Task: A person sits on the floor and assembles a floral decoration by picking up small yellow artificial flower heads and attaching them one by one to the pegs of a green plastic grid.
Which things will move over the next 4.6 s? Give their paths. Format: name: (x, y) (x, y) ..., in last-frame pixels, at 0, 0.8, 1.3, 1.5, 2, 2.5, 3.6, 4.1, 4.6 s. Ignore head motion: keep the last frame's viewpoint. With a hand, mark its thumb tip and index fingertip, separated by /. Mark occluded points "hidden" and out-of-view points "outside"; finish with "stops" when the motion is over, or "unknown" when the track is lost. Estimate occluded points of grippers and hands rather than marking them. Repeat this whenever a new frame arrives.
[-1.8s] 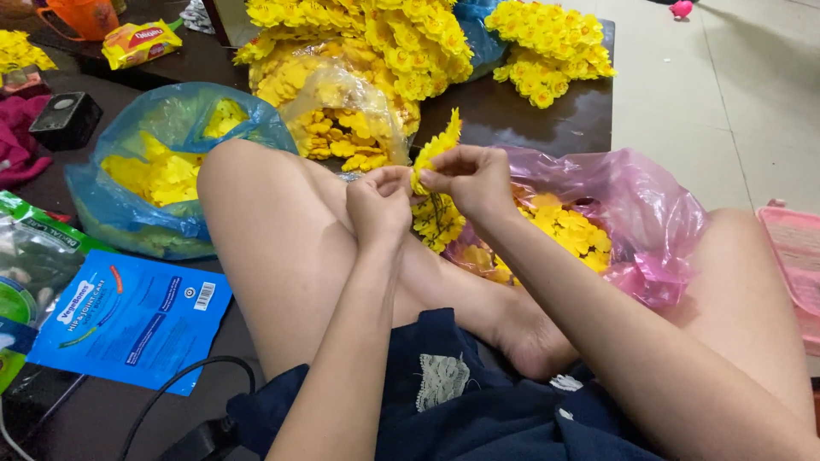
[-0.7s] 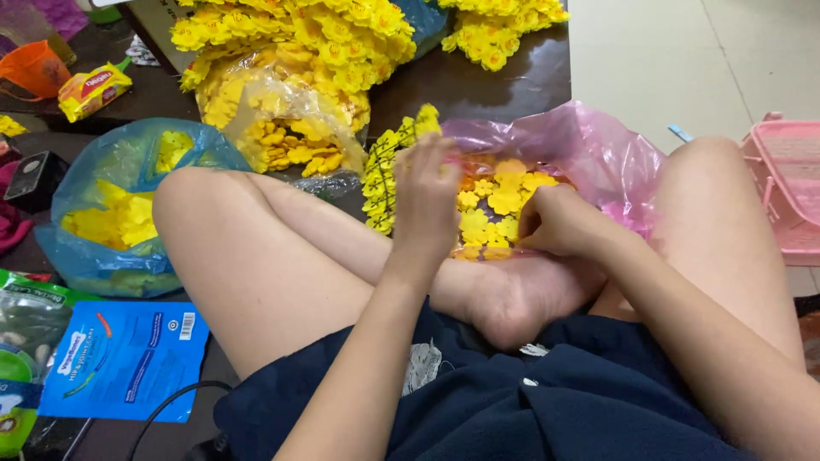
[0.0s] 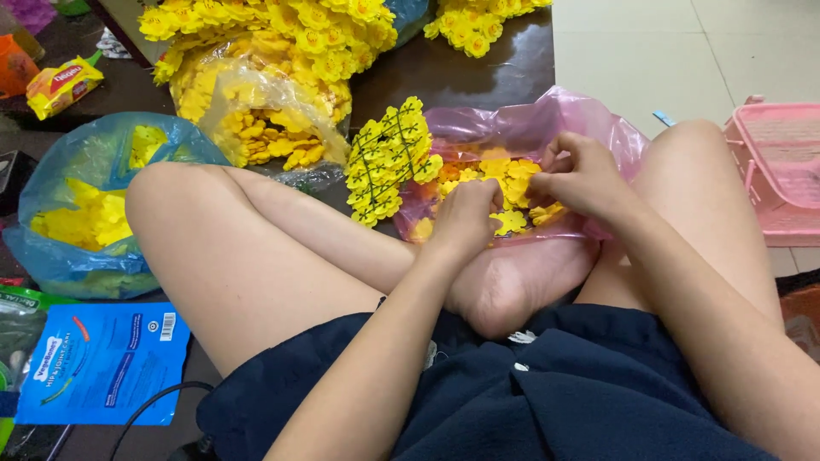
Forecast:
small yellow flower head: hidden hidden hidden (501, 186) (494, 186) (501, 187) (492, 164) (479, 165) (486, 169)
left hand: (496, 227)/(496, 211) (466, 201)/(471, 193) (481, 194)/(484, 192) (495, 169)/(487, 169) (495, 186)/(481, 176) (481, 173)/(478, 168) (470, 169)/(478, 175) (468, 167)/(463, 162) (478, 172)/(478, 165)
right hand: (529, 184)/(541, 169) (513, 220)/(512, 213) (509, 208)/(509, 209) (505, 191)/(498, 197) (498, 193)/(496, 186) (495, 192)/(504, 181) (504, 170)/(501, 166) (503, 168)/(499, 142) (489, 184)/(494, 169)

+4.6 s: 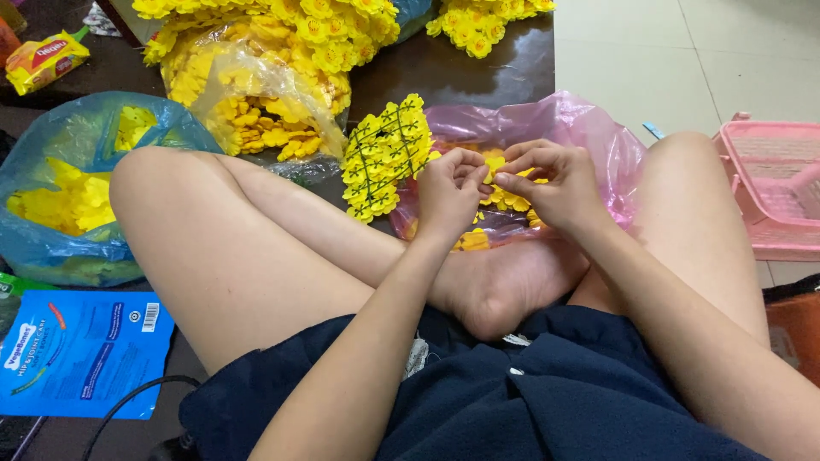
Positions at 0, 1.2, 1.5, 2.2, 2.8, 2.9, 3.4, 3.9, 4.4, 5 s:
small yellow flower head: (493, 168) (511, 165) (516, 164) (529, 158) (520, 156) (525, 158) (526, 161) (529, 157) (522, 151) (482, 164)
left hand: (485, 170)/(485, 163) (455, 199)/(458, 189) (454, 195)/(450, 183) (497, 210)/(498, 179) (498, 184)/(474, 165) (486, 185)/(469, 172) (494, 161)/(487, 187) (482, 157)/(479, 169) (471, 142)/(474, 164) (474, 169)/(467, 158)
right hand: (496, 182)/(502, 168) (504, 182)/(517, 150) (507, 171)/(515, 154) (519, 164)/(528, 157) (503, 181)/(523, 147) (505, 184)/(527, 151) (507, 185)/(527, 151) (505, 179)/(530, 147) (505, 175)/(521, 135) (480, 189)/(479, 162)

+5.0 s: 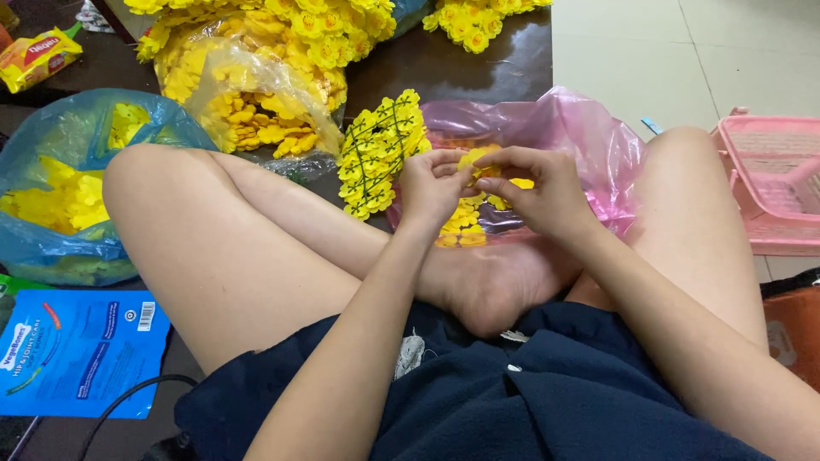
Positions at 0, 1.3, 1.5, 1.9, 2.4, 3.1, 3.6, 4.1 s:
small yellow flower head: (479, 161) (487, 162) (491, 158) (491, 158) (494, 158) (493, 161) (498, 158) (502, 159)
left hand: (471, 167)/(465, 155) (481, 165)/(485, 158) (482, 164)/(487, 154) (484, 170)/(488, 145) (483, 167)/(487, 147) (479, 172)/(477, 143) (472, 165)/(472, 150) (449, 199)/(455, 188)
right hand: (477, 187)/(476, 159) (491, 176)/(492, 162) (493, 179)/(497, 160) (497, 172)/(502, 162) (496, 166)/(504, 158) (506, 159)/(506, 153) (495, 165)/(500, 158) (499, 159)/(506, 158)

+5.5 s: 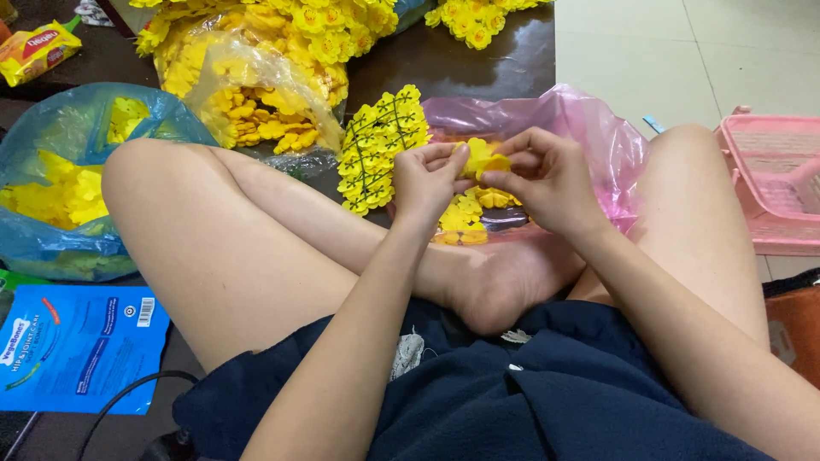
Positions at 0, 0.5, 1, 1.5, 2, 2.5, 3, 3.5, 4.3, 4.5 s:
grid panel of yellow flowers: (382, 146) (382, 146) (382, 146) (382, 146) (384, 135) (367, 128) (451, 121) (461, 120) stops
small yellow flower head: (483, 159) (487, 159) (493, 156) (496, 162) (496, 161) (503, 151) (478, 172) (485, 167) (496, 174) hidden
left hand: (467, 146)/(460, 148) (481, 151)/(476, 146) (478, 146)/(483, 146) (468, 148)/(476, 152) (392, 181)/(391, 170) (376, 123)/(356, 142) (467, 161)/(454, 153) (475, 170)/(471, 152) (485, 178)/(488, 168) (499, 152)/(475, 145)
right hand: (487, 182)/(502, 153) (485, 181)/(495, 162) (489, 164)/(502, 159) (483, 168)/(493, 150) (492, 157)/(502, 145) (509, 149)/(508, 143) (478, 182)/(488, 164) (482, 177)/(490, 163) (491, 180)/(510, 165) (486, 151)/(503, 138)

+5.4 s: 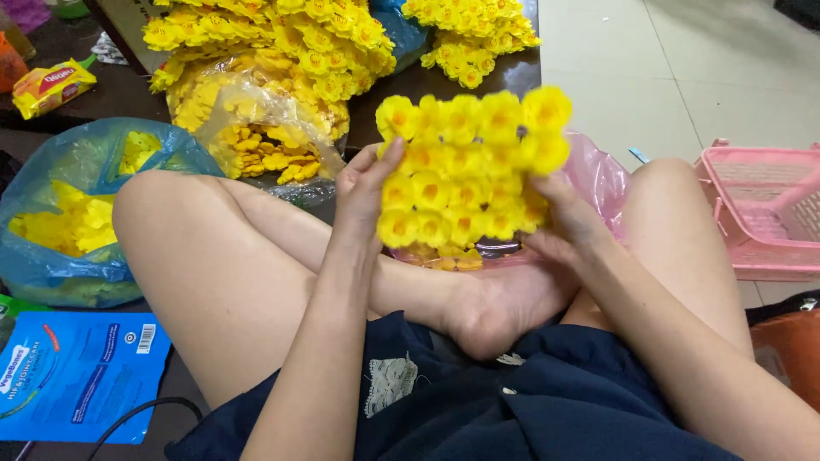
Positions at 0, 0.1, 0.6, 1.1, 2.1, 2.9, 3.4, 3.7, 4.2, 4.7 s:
grid panel of yellow flowers: (466, 172) (470, 163) (463, 178) outside (487, 10) stops
green plastic peg grid: hidden hidden hidden hidden hidden hidden (421, 188) (463, 169) (516, 165) (517, 125)
bunch of green plastic grids: hidden hidden hidden hidden hidden hidden (382, 219) (373, 193) (361, 142) (405, 113)
left hand: (398, 144)/(398, 149) (404, 141)/(402, 144) (423, 173)/(413, 158) (332, 147)/(377, 152) (410, 199)/(402, 199) (355, 177)/(332, 159) (430, 141)/(423, 126) (345, 137)/(317, 163) (369, 141)/(337, 141) (348, 51)/(365, 121)
right hand: (539, 165)/(507, 155) (601, 130)/(505, 151) (517, 149)/(504, 149) outside (488, 186)/(489, 184) (475, 186)/(473, 180) (424, 170)/(420, 164) (459, 166)/(449, 167) (532, 135)/(526, 125) (544, 136)/(532, 133)

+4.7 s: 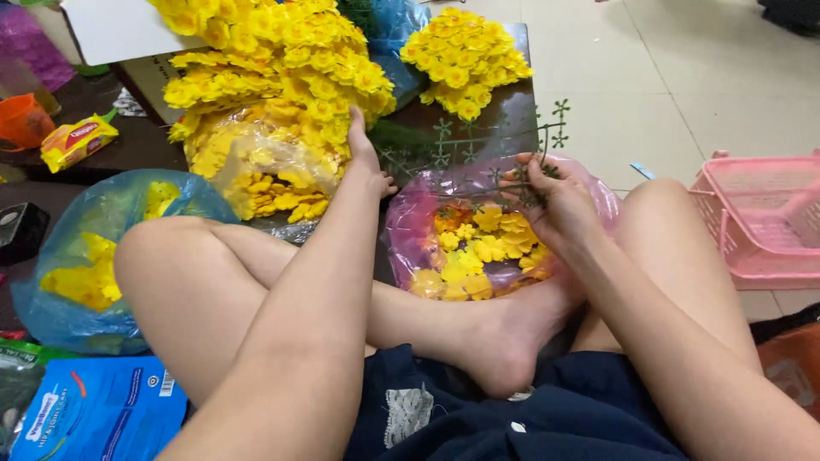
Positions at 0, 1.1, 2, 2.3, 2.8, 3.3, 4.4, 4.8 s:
green plastic peg grid: (506, 151) (482, 320) stops
small yellow flower head: hidden hidden hidden hidden (481, 209) (480, 209) (473, 215) (467, 220)
left hand: (346, 92)/(368, 151) (456, 243)/(453, 247) (448, 264)/(441, 253) (435, 246)/(439, 239) (438, 227)/(431, 209) (466, 252)/(459, 240) (452, 211)/(450, 211) (458, 215)/(454, 215)
right hand: (535, 159)/(524, 157) (496, 214)/(496, 206) (458, 222)/(459, 218) (475, 211)/(474, 203) (487, 217)/(490, 213) (482, 216)/(484, 208) (483, 226)/(487, 217) (469, 229)/(471, 221)

